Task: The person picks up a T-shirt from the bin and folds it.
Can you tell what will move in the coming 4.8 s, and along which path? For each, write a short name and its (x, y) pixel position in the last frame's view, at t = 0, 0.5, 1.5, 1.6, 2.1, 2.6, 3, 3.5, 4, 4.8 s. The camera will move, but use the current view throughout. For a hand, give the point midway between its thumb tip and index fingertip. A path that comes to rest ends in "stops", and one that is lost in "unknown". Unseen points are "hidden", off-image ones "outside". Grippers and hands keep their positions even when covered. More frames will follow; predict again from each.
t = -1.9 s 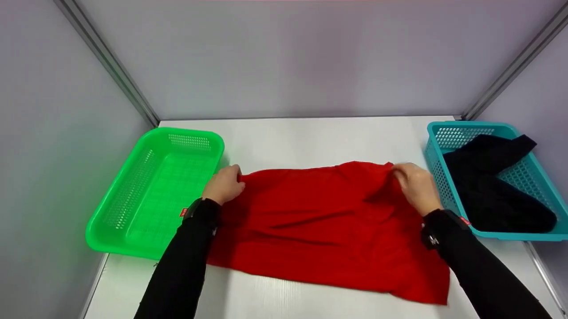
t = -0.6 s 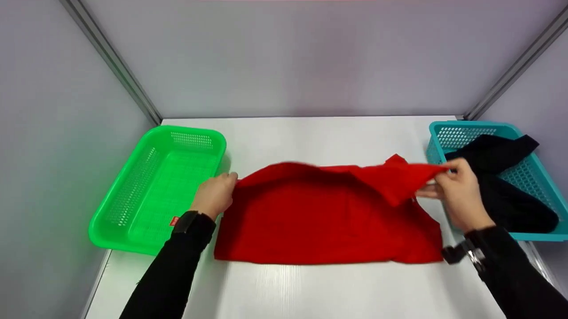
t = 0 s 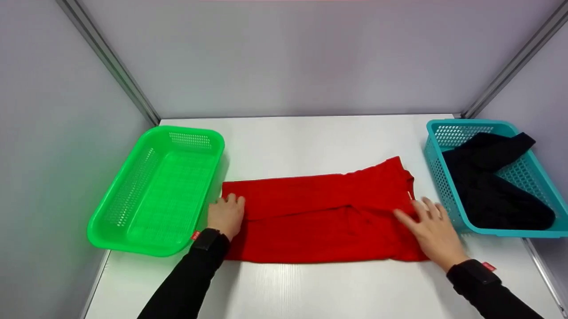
red T-shirt: (327, 217) (326, 217) (326, 217) (327, 216) (325, 216) (316, 212) (318, 207) (318, 182) (319, 162) (320, 181)
left hand: (236, 212) (250, 217) (250, 222) (250, 223) (248, 230) (279, 250) (308, 260) (309, 227) (292, 207) (289, 238)
right hand: (409, 219) (384, 228) (372, 227) (374, 227) (375, 225) (332, 209) (331, 178) (313, 233) (326, 201) (337, 239)

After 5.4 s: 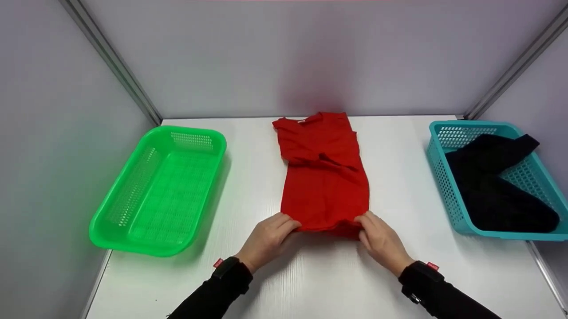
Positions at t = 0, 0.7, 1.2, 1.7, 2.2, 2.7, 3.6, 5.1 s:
red T-shirt: (324, 175) (320, 178) (320, 186) (319, 182) (318, 182) (318, 182) (325, 215) (322, 211)
left hand: (298, 230) (295, 233) (296, 200) (291, 186) (287, 237) (280, 229) (280, 193) (289, 222)
right hand: (356, 227) (368, 238) (355, 203) (350, 182) (349, 235) (358, 228) (363, 195) (350, 230)

